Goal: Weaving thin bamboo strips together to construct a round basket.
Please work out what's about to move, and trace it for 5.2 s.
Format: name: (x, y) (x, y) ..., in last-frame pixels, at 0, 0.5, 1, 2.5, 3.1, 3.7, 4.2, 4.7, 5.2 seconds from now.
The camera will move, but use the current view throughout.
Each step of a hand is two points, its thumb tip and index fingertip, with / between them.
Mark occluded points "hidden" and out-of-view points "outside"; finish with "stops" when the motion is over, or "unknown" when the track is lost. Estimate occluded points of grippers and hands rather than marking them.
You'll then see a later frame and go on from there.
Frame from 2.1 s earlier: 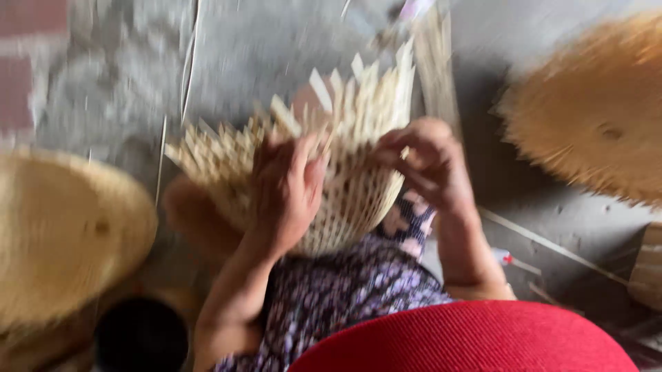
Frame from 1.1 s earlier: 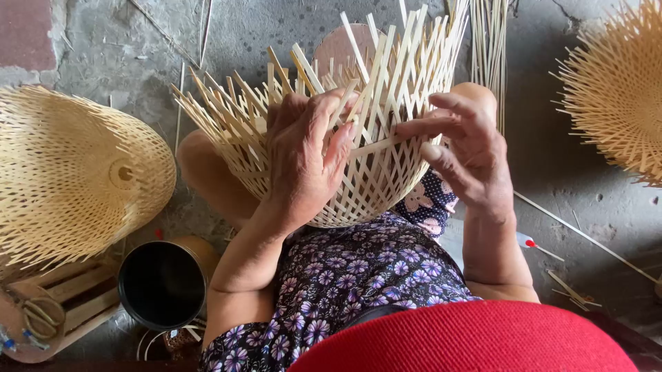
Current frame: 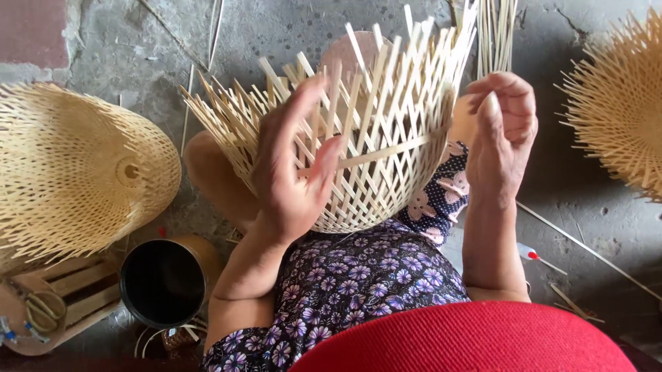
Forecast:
partly woven bamboo basket with a band: (341, 143) (329, 111) (342, 122) (331, 124) (329, 132) (322, 138) (329, 134) (335, 131) (338, 130)
left hand: (335, 130)/(305, 91) (187, 105)/(157, 86) unknown
right hand: (471, 116)/(474, 89) (474, 62)/(464, 37) (512, 59)/(482, 32) (334, 112)/(340, 71) (351, 138)/(352, 125) (387, 138)/(381, 126) (357, 116)/(364, 88) (400, 112)/(399, 92) (426, 128)/(431, 104)

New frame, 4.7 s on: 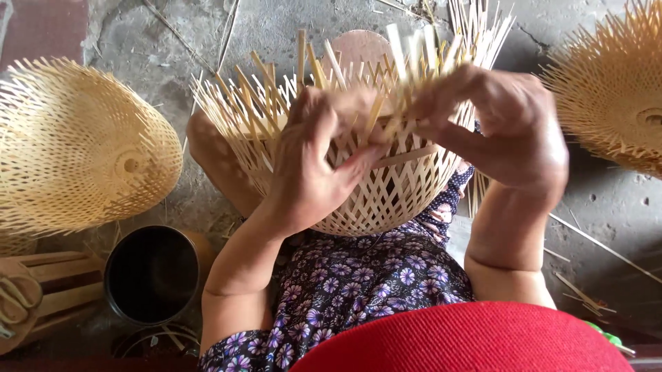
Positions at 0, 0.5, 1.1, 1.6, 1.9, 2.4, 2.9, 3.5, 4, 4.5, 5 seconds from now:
partly woven bamboo basket with a band: (354, 143) (356, 142) (360, 137) (362, 134) (360, 131) (357, 143) (353, 141) (351, 149) (348, 146) (357, 142) (366, 150)
left hand: (387, 134)/(373, 109) (400, 133)/(393, 92) (393, 132)/(394, 84) (390, 128)/(378, 72) (227, 109)/(150, 74) (216, 147)/(207, 118) (255, 161)/(247, 152) (357, 151)/(354, 124) (369, 139)/(366, 138) (405, 169)/(400, 150) (389, 145)/(384, 109)
right hand: (418, 126)/(421, 105) (445, 141)/(454, 118) (402, 127)/(409, 107) (519, 95)/(522, 98) (506, 101)/(504, 80) (502, 109)/(485, 77) (442, 110)/(455, 90) (398, 173)/(402, 152) (384, 130)/(391, 92) (401, 120)/(414, 92) (439, 159)/(465, 112)

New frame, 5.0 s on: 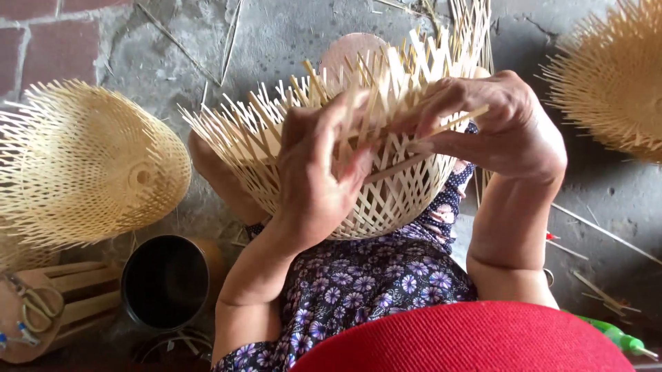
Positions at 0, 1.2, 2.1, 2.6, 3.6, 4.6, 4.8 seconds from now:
left hand: (375, 139)/(363, 103) (210, 150)/(187, 126) (337, 154)/(307, 117) (347, 150)/(338, 142) (372, 147)/(358, 112) (369, 132)/(368, 121) (373, 131)/(371, 118)
right hand: (421, 152)/(433, 103) (507, 92)/(472, 60) (354, 138)/(368, 110) (364, 142)/(393, 137) (386, 154)/(388, 135) (405, 147)/(409, 138) (391, 139)/(399, 124)

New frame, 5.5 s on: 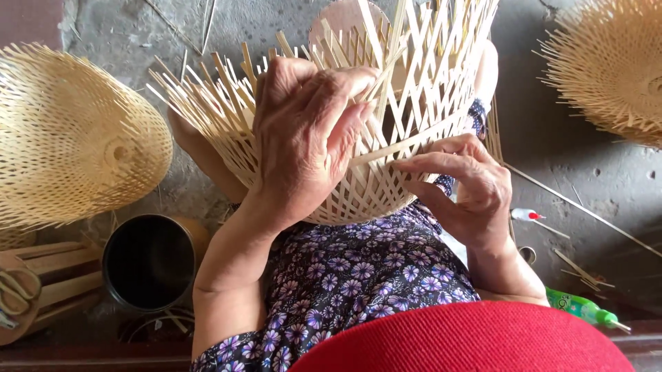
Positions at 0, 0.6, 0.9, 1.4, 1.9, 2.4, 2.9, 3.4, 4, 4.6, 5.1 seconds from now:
partly woven bamboo basket with a band: (336, 126) (339, 107) (346, 94) (342, 110) (349, 105) (335, 113) (338, 122) (340, 113) (348, 117) (339, 128) (335, 133)
left hand: (375, 100)/(370, 78) (369, 86)/(376, 52) (388, 63)/(393, 24) (394, 78)/(398, 37) (379, 83)/(393, 26) (368, 221)/(350, 160) (341, 164)/(330, 151) (341, 173)/(324, 158) (359, 156)/(378, 136) (217, 146)/(189, 122) (191, 139)/(160, 116)
right hand: (405, 181)/(413, 161) (403, 161)/(406, 164) (408, 144)/(419, 144) (409, 148)/(422, 146) (412, 151)/(422, 152) (416, 149)/(429, 143) (385, 197)/(395, 163) (408, 183)/(424, 151) (399, 164)/(406, 159) (478, 124)/(486, 112) (497, 81)/(470, 49)

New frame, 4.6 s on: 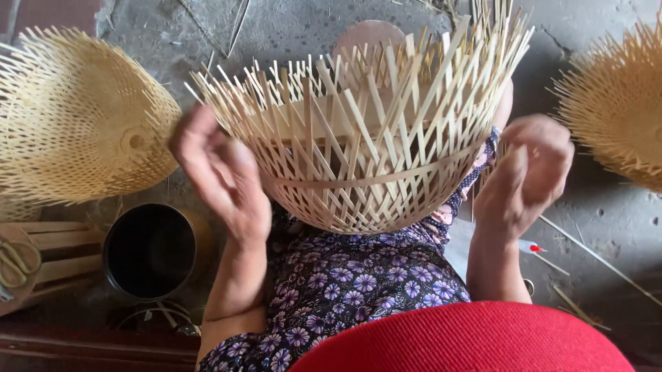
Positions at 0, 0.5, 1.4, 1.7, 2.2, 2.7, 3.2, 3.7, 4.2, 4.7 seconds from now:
partly woven bamboo basket with a band: (364, 136) (355, 143) (360, 142) (355, 143) (342, 144) (341, 137) (353, 142) (357, 144) (355, 145) (362, 143)
left hand: (247, 141)/(226, 115) (216, 133)/(189, 108) (393, 149)/(381, 111) (390, 150)/(382, 118) (399, 148)/(388, 141) (393, 144)/(373, 113) (375, 107)/(383, 80) (386, 131)/(376, 140) (402, 128)/(400, 101) (398, 127)/(408, 89)
right hand: (496, 147)/(504, 137) (515, 110)/(490, 78) (409, 130)/(417, 85) (415, 123)/(428, 110) (385, 138)/(402, 102) (415, 139)/(425, 132) (400, 132)/(409, 122) (400, 128)/(412, 99) (430, 124)/(437, 107) (432, 139)/(445, 132)

